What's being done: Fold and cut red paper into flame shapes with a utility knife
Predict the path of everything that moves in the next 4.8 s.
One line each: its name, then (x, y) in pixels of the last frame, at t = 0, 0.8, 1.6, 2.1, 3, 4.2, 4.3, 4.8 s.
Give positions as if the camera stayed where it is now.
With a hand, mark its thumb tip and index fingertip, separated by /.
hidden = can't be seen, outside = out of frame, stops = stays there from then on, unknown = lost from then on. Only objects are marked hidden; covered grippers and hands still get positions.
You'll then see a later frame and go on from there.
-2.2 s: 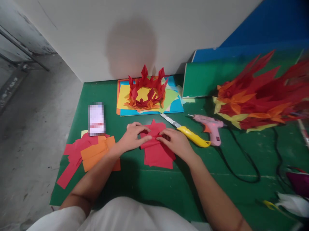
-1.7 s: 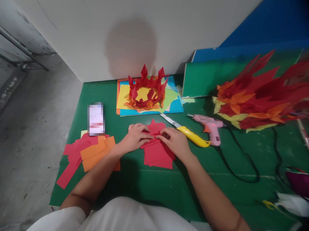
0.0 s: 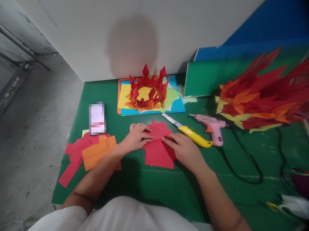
yellow utility knife: (188, 132) (188, 132) (188, 132) (188, 132) (188, 132) (187, 133) (183, 133) (179, 134)
left hand: (151, 139)/(154, 139) (148, 136)/(156, 139) (150, 138)/(155, 139) (150, 139)/(155, 140) (150, 139)/(155, 139) (153, 145)/(151, 135) stops
right hand: (172, 142)/(163, 139) (174, 144)/(162, 139) (173, 146)/(159, 141) (153, 151)/(144, 148) (166, 145)/(154, 144) (193, 138)/(184, 132) (191, 138)/(181, 132) (181, 137)/(175, 129)

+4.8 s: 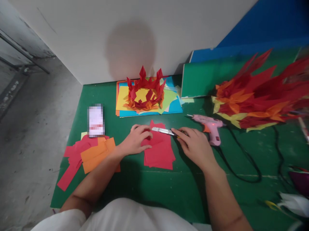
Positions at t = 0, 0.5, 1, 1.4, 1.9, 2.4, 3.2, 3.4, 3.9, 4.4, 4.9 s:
yellow utility knife: (177, 134) (182, 136) (183, 139) (178, 140) (172, 142) (168, 145) (183, 131) stops
folded red paper triangle: (155, 133) (156, 132) (155, 133) (155, 133) (156, 133) (156, 133) (154, 131) (152, 130) (151, 129) (147, 130) (136, 122)
left hand: (152, 146)/(151, 139) (149, 136)/(154, 138) (149, 136)/(153, 137) (149, 136)/(153, 137) (149, 136)/(153, 138) (148, 136)/(154, 134) (152, 145)/(156, 132) (146, 140)/(152, 133) (146, 139)/(145, 136) (144, 150)/(145, 136) (145, 142)/(138, 123)
right hand: (179, 137)/(173, 130) (177, 138)/(167, 134) (180, 141)/(168, 138) (174, 142)/(163, 140) (168, 144)/(158, 142) (166, 147)/(155, 146) (160, 144)/(157, 129) (160, 144)/(157, 129) (159, 144)/(157, 128) (160, 144)/(155, 134) (159, 144)/(158, 135)

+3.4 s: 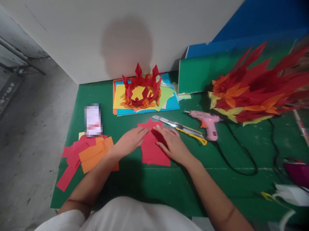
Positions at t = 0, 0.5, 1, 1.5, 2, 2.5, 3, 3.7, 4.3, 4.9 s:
folded red paper triangle: (150, 128) (148, 127) (144, 128) (134, 120) stops
red paper sheet: hidden hidden (155, 144) (154, 141) (154, 139) (155, 140) (157, 141) (152, 137) stops
left hand: (144, 138)/(150, 131) (144, 137)/(143, 134) (142, 148)/(143, 134) (143, 140)/(135, 121) (147, 145)/(151, 131) (147, 145)/(152, 134) (149, 145)/(150, 137) (148, 144)/(145, 135) (150, 147)/(145, 134) (149, 150)/(147, 130)
right hand: (157, 141)/(155, 127) (157, 141)/(155, 126) (158, 141)/(152, 132) (157, 141)/(156, 133) (161, 140)/(158, 131) (163, 136)/(160, 127) (167, 133)/(174, 118) (157, 145)/(151, 144) (153, 150)/(148, 147) (153, 150)/(148, 147)

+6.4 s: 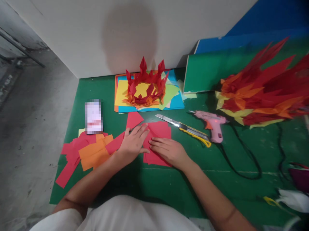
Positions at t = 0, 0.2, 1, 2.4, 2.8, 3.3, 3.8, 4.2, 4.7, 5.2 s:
red paper sheet: (152, 137) (152, 137) (152, 137) (155, 137) (155, 138) (154, 137) (154, 137) (157, 136) (159, 139) (170, 139)
red paper strip: (115, 144) (115, 144) (115, 144) (115, 144) (115, 144) (110, 146) (108, 153) (115, 148) stops
left hand: (150, 151)/(148, 131) (150, 151)/(149, 131) (150, 146)/(149, 130) (150, 142)/(147, 127) (150, 140)/(149, 128) (132, 155)/(132, 141) (137, 141)/(137, 129) (151, 139)/(158, 132) (152, 133)/(152, 136) (156, 132)/(157, 133)
right hand: (155, 149)/(150, 147) (154, 150)/(150, 147) (154, 150)/(150, 149) (169, 149)/(163, 149) (172, 150)/(167, 152) (161, 142)/(160, 134) (161, 143)/(159, 136) (161, 142)/(158, 136) (166, 138)/(167, 141) (172, 141)/(174, 132)

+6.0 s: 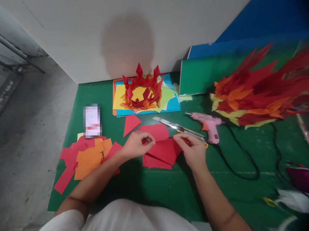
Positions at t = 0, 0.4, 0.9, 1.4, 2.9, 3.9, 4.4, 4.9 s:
red paper sheet: (165, 149) (169, 146) (162, 150) (154, 142) (155, 138) stops
left hand: (153, 142)/(154, 144) (155, 136)/(155, 137) (151, 133)/(156, 133) (151, 137)/(156, 132) (149, 137)/(155, 140) (151, 139)/(154, 141) stops
right hand: (174, 137)/(175, 137) (201, 138)/(185, 128) (171, 149)/(163, 146) (162, 154)/(158, 154) (156, 137)/(161, 141) (162, 148)/(149, 146) (161, 148)/(148, 147) (155, 150)/(143, 147)

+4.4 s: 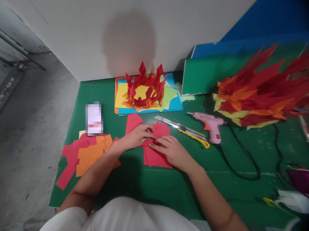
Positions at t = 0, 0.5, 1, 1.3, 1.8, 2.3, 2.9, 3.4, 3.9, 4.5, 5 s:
right hand: (163, 146)/(150, 145) (157, 148)/(145, 146) (153, 149)/(141, 146) (152, 150)/(140, 144) (147, 153)/(139, 147) (148, 151)/(141, 145) (147, 152)/(139, 146) (153, 152)/(145, 146) (153, 152)/(146, 147) (172, 150)/(165, 148) (162, 153)/(155, 147)

